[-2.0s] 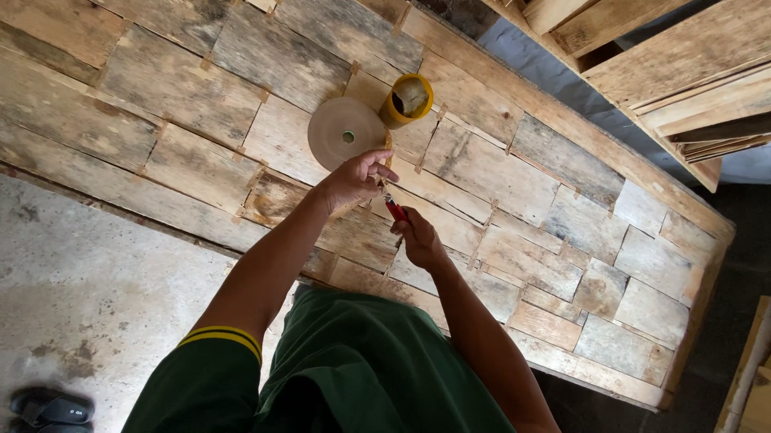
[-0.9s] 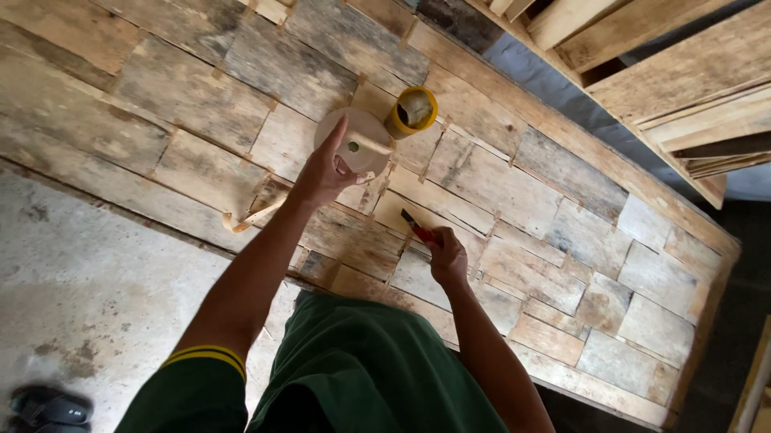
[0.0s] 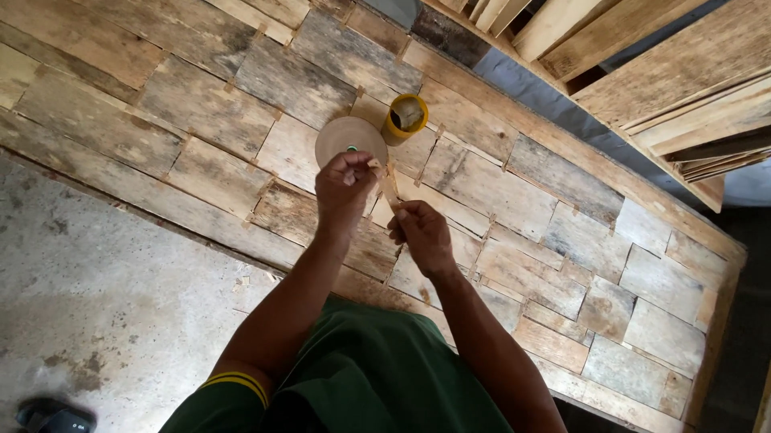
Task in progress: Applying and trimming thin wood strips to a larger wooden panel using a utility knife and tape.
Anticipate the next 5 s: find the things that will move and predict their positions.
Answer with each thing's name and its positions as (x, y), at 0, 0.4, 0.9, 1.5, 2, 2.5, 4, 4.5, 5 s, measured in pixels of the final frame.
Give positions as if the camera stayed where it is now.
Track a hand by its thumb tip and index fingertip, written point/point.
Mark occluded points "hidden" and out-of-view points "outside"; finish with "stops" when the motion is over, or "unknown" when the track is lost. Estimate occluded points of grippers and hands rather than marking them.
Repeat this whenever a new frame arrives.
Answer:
strip of brown perforated paper tape: (389, 186) (421, 216) (408, 160) (385, 94) (383, 85) (405, 139) (415, 142) (438, 112) (419, 128)
left hand: (378, 171)/(371, 159) (403, 254)/(405, 249) (390, 131)/(392, 129) (397, 114)/(365, 99) (395, 110)/(380, 102) (395, 110)/(380, 102) (397, 108)/(382, 100) (381, 113)/(368, 110) (398, 105)/(395, 109)
right hand: (400, 212)/(394, 210) (431, 191)/(441, 181) (421, 183)/(419, 181) (404, 121)/(417, 114) (399, 122)/(414, 115) (419, 151)/(431, 148) (429, 148)/(443, 139) (464, 138)/(479, 126) (444, 138)/(450, 113)

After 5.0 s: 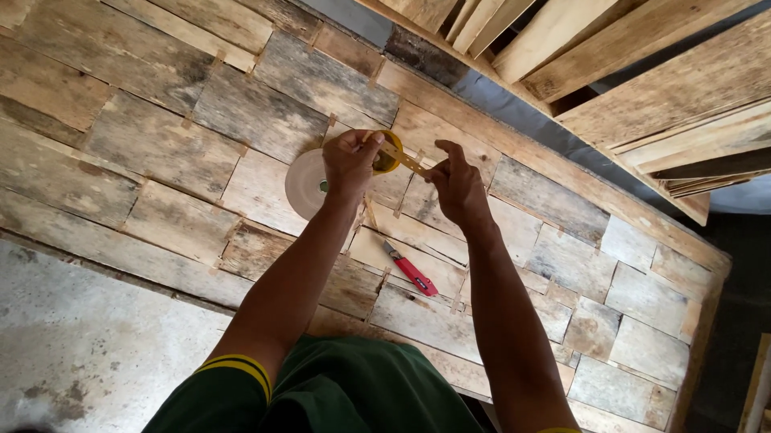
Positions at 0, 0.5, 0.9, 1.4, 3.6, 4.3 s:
red utility knife: (411, 269) (411, 269) (411, 269) (411, 269) (433, 281) (515, 331)
strip of brown perforated paper tape: (406, 159) (376, 149) (370, 147) (367, 138) outside hidden
left hand: (383, 135)/(381, 138) (366, 130)/(360, 136) (363, 131)/(359, 139) (347, 120)/(342, 127) outside outside/(500, 425)
right hand: (432, 170)/(438, 144) (373, 182)/(387, 141) (371, 169)/(378, 137) (374, 172)/(381, 136) (425, 288)/(439, 266) (518, 339)/(527, 326)

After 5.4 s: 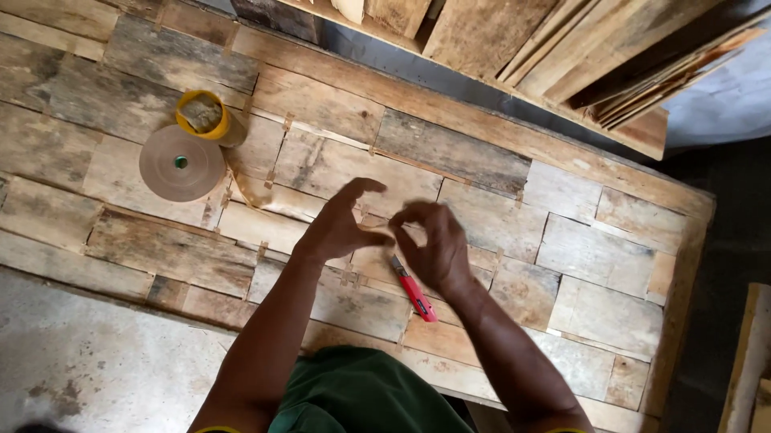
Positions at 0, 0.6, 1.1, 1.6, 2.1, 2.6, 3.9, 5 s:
red utility knife: (413, 290) (413, 290) (413, 290) (413, 290) (413, 290) (413, 290) (421, 272) (408, 118)
strip of brown perforated paper tape: (378, 226) (386, 119) (384, 110) (386, 119) (385, 126) (383, 113) (368, 157) (373, 150)
left hand: (392, 239)/(384, 192) (385, 123)/(384, 128) (382, 115)/(377, 124) (372, 149)/(368, 146) (373, 130)/(366, 147) (376, 121)/(365, 142) (377, 131)/(376, 134) (378, 125)/(377, 126)
right hand: (392, 230)/(403, 215) (392, 104)/(404, 77) (391, 92)/(392, 68) (388, 97)/(392, 70) (394, 93)/(406, 81) (382, 101)/(404, 75) (416, 263)/(415, 264) (410, 121)/(409, 105)

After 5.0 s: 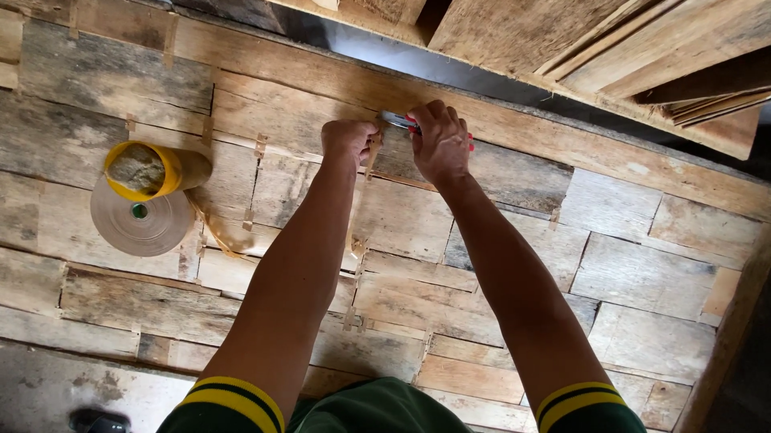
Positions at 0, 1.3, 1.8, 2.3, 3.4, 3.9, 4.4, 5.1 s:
red utility knife: (412, 125) (390, 237) (401, 237) stops
strip of brown perforated paper tape: (371, 159) (256, 237) (140, 330) (184, 307) (477, 382) outside (557, 415) (605, 415)
left hand: (375, 127)/(374, 128) (192, 219)/(182, 223) (79, 395)/(84, 398) (148, 371)/(140, 365) (466, 378)/(466, 367) outside/(566, 417) (537, 410)/(558, 389) (594, 418)/(597, 385)
right hand: (414, 134)/(411, 115) (394, 245)/(394, 227) (376, 108)/(401, 93) (374, 135)/(407, 93) (511, 397)/(525, 379) outside (579, 407)/(611, 405) (630, 417)/(678, 405)

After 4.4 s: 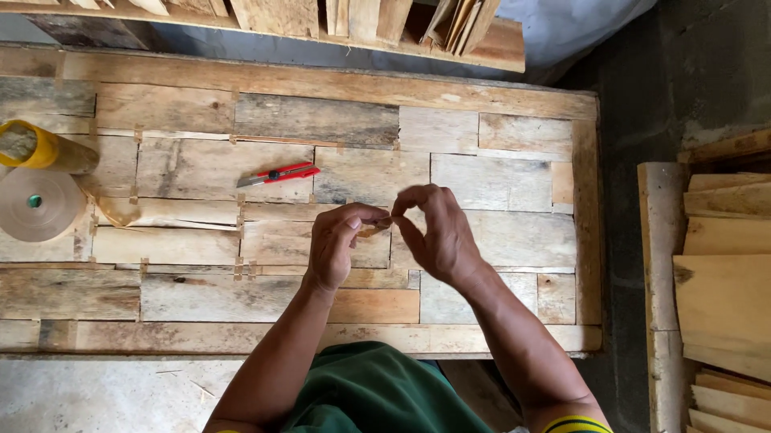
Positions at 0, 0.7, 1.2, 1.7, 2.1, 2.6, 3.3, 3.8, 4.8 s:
strip of brown perforated paper tape: (378, 226) (406, 207) (420, 142) (406, 113) (404, 115) (401, 112) (399, 113) (397, 120) hidden
left hand: (356, 223)/(383, 213) (419, 229)/(410, 198) (416, 158)/(415, 159) (403, 121)/(405, 127) (408, 133)/(400, 147) (395, 115)/(403, 127) (394, 117)/(398, 129) (396, 123)/(399, 138) (404, 144)/(395, 149)
right hand: (397, 217)/(403, 192) (429, 205)/(445, 170) (429, 122)/(435, 94) (409, 93)/(412, 73) (405, 97)/(406, 76) (403, 98)/(404, 77) (413, 83)/(413, 79) (401, 103)/(414, 78) (288, 172)/(286, 174)

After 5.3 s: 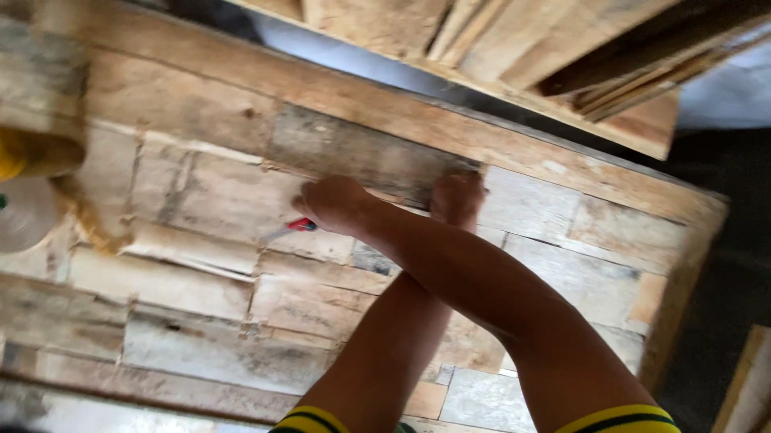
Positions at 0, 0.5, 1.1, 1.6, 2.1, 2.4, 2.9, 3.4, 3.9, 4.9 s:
red utility knife: (301, 225) (547, 185) (524, 212) (516, 209) (534, 258) (465, 365) (430, 379) (444, 381) stops
strip of brown perforated paper tape: hidden (472, 209) (444, 241) (443, 248) (451, 261) (429, 290) (359, 401) outside outside outside
left hand: (479, 180)/(478, 189) (486, 189)/(484, 192) (470, 199)/(470, 197) (471, 205)/(472, 202) (468, 210)/(470, 207) (413, 254)/(412, 243) (336, 367)/(335, 359) outside outside outside
right hand: (313, 215)/(317, 211) (553, 210)/(562, 190) (530, 229)/(536, 215) (531, 228)/(533, 207) (541, 266)/(542, 258) (484, 376)/(477, 366) (443, 393)/(447, 376) outside outside outside

